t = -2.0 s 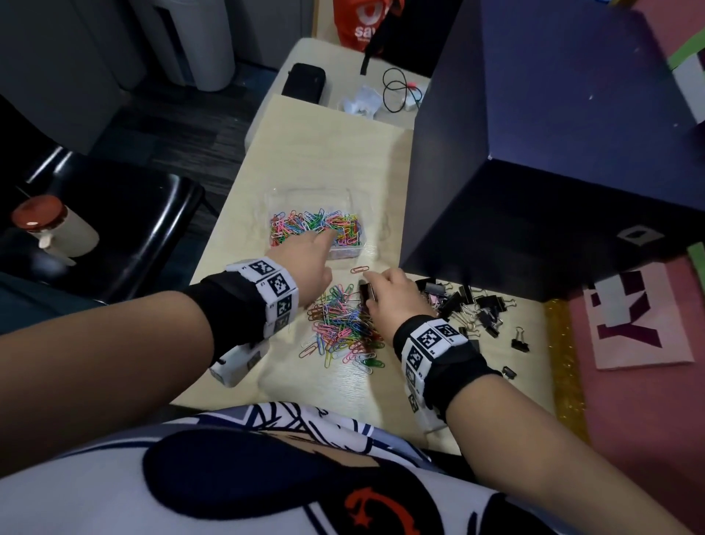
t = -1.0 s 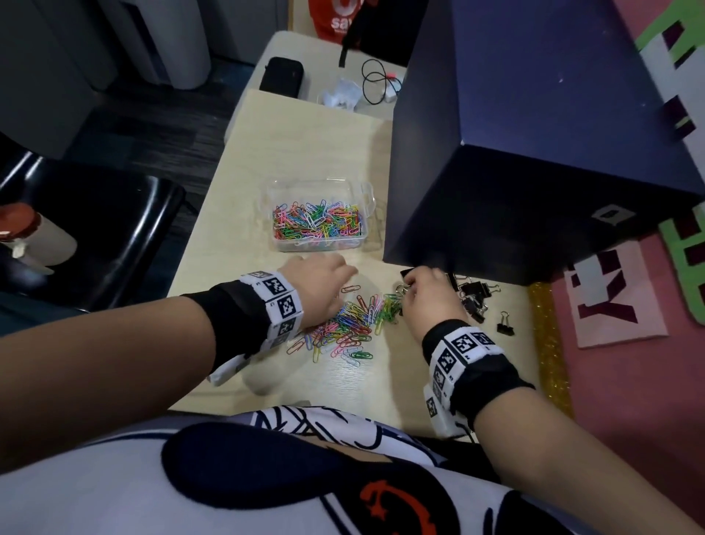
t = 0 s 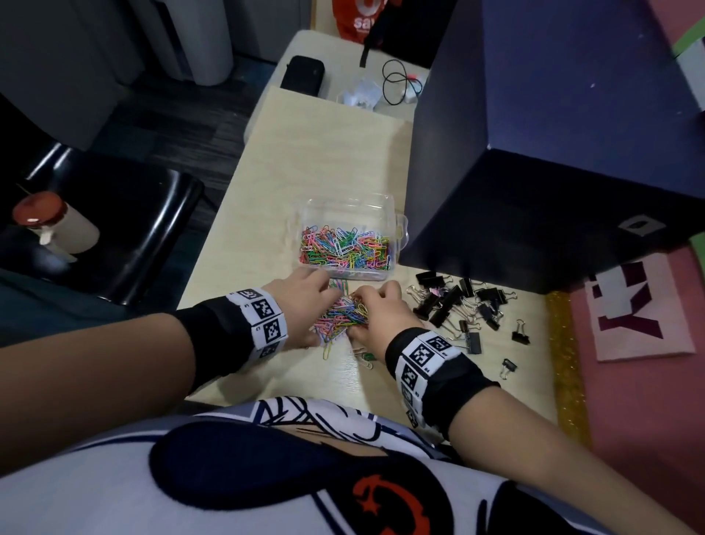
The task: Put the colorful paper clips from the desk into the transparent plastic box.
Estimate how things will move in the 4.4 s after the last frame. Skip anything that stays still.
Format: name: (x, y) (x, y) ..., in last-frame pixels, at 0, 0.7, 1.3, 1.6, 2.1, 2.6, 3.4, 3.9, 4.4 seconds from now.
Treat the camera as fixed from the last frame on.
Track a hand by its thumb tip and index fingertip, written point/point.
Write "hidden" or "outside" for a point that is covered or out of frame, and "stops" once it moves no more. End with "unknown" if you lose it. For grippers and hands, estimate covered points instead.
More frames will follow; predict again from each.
bunch of colorful paper clips: (342, 314) (359, 249) (333, 305) (335, 305) (350, 255) (342, 312) (336, 310) (343, 296) (354, 236)
left hand: (323, 340)/(339, 288) (339, 264)/(336, 251) (309, 319)/(327, 283) (311, 299)/(311, 293) (327, 265)/(324, 263) (322, 302)/(336, 274) (303, 334)/(326, 281) (315, 294)/(315, 291) (338, 237)/(340, 225)
right hand: (348, 329)/(358, 296) (373, 254)/(368, 242) (336, 340)/(338, 288) (357, 313)/(346, 290) (362, 256)/(356, 252) (379, 348)/(393, 308) (336, 340)/(345, 280) (356, 297)/(353, 286) (362, 239)/(366, 222)

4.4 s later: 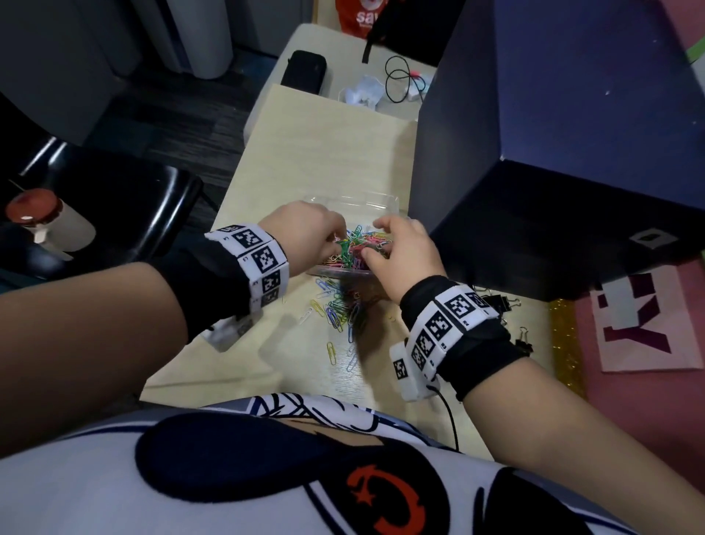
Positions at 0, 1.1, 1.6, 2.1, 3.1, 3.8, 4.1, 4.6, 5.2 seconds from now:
bunch of colorful paper clips: (358, 243) (347, 307) (345, 312) (336, 318) (345, 318) (344, 321) (343, 323) (357, 252) (338, 327)
left hand: (342, 244)/(343, 231) (316, 295)/(320, 289) (323, 274)/(330, 264) (307, 305)/(306, 296) (289, 312)/(308, 294) (334, 336)/(335, 301) (332, 309)/(328, 305) (345, 265)/(339, 260) (337, 345)/(331, 304)
right hand: (366, 246)/(371, 228) (368, 299)/(362, 298) (357, 295)/(360, 278) (362, 324)/(345, 307) (406, 319)/(403, 296) (345, 350)/(353, 301) (364, 321)/(351, 311) (371, 253)/(364, 248) (350, 352)/(354, 308)

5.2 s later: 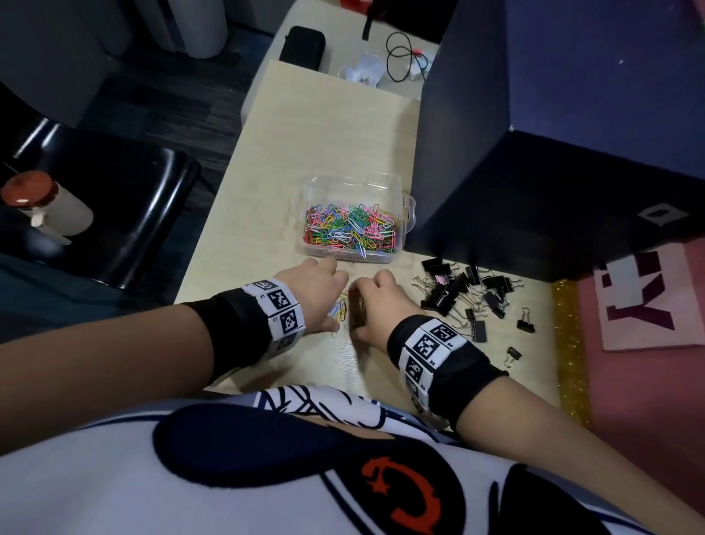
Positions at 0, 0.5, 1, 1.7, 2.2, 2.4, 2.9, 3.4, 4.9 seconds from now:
bunch of colorful paper clips: (340, 308) (345, 298) (359, 221) (346, 293) (346, 285) (362, 226) (356, 226) stops
left hand: (340, 326)/(333, 285) (325, 289)/(321, 285) (350, 225)/(346, 204) (315, 291)/(319, 286) (336, 270)/(336, 269) (346, 225)/(347, 212) (325, 303)/(335, 287) (337, 304)/(335, 285) (352, 320)/(342, 304)
right hand: (352, 332)/(357, 289) (370, 299)/(358, 293) (374, 221)/(373, 205) (368, 299)/(359, 289) (366, 291)/(365, 284) (365, 236)/(371, 223) (369, 311)/(344, 288) (365, 314)/(372, 287) (366, 301)/(373, 291)

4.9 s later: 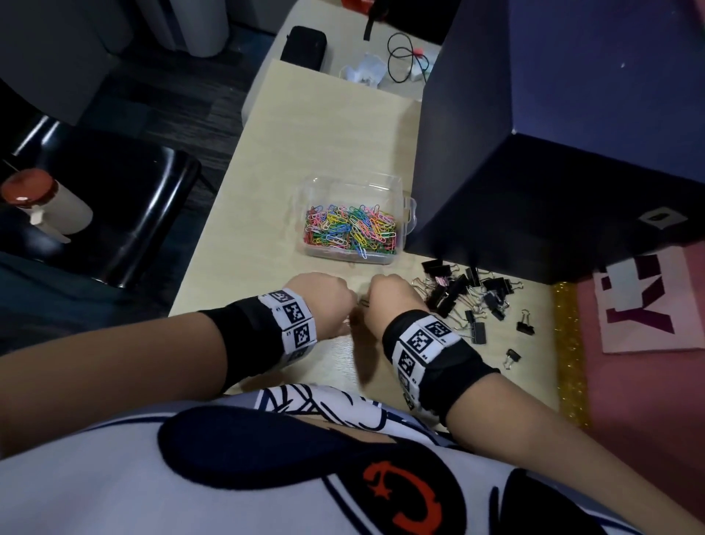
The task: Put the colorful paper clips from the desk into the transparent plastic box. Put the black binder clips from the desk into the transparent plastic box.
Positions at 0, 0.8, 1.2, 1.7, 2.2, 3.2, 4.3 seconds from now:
left hand: (352, 321)/(342, 305) (346, 236)/(338, 233) (353, 259)/(371, 247) (324, 265)/(336, 244) (333, 272)/(339, 218) (347, 266)/(348, 207) (342, 276)/(347, 223)
right hand: (366, 302)/(373, 292) (370, 255)/(374, 251) (357, 298)/(358, 291) (358, 315)/(361, 305) (372, 235)/(370, 212) (348, 246)/(367, 204) (366, 247)/(383, 229)

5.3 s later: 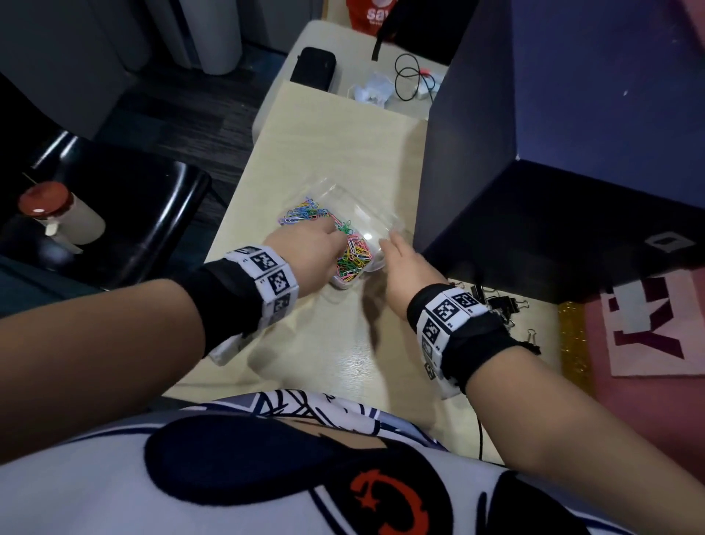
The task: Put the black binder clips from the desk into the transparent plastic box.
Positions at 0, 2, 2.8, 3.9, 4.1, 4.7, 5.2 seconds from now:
bunch of black binder clips: hidden (421, 327) (430, 344) (401, 315) (391, 309) (345, 242) (349, 263)
left hand: (334, 256)/(336, 248) (323, 288)/(324, 291) (356, 342)/(361, 315) (326, 345)/(343, 315) (328, 332)/(342, 318) (318, 276)/(328, 259) (341, 284)/(340, 254)
right hand: (400, 278)/(382, 239) (404, 325)/(431, 289) (460, 358)/(475, 327) (418, 316)/(415, 305) (417, 304)/(411, 294) (358, 256)/(358, 242) (346, 297)/(366, 256)

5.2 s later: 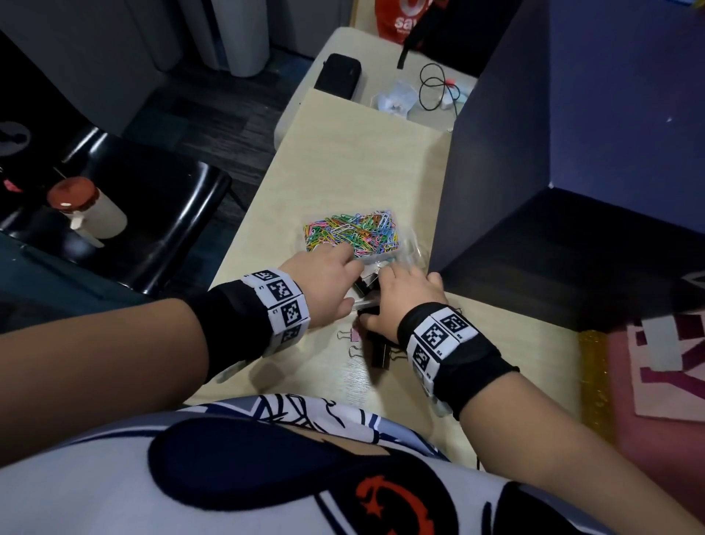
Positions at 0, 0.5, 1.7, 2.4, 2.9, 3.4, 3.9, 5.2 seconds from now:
bunch of black binder clips: (367, 286) (367, 287) (391, 335) (369, 285) (364, 291) hidden hidden (355, 294)
left hand: (354, 298)/(355, 267) (353, 299)/(355, 273) (336, 337)/(362, 324) (349, 289)/(355, 286) (342, 291)/(358, 275) (334, 294)/(345, 293) (335, 295)/(356, 284) (323, 309)/(342, 300)
right hand: (359, 311)/(382, 270) (361, 308)/(379, 273) (411, 345)/(418, 334) (390, 281)/(385, 276) (388, 277)/(379, 271) (379, 270)/(377, 274) (383, 248)/(378, 242) (373, 281)/(370, 279)

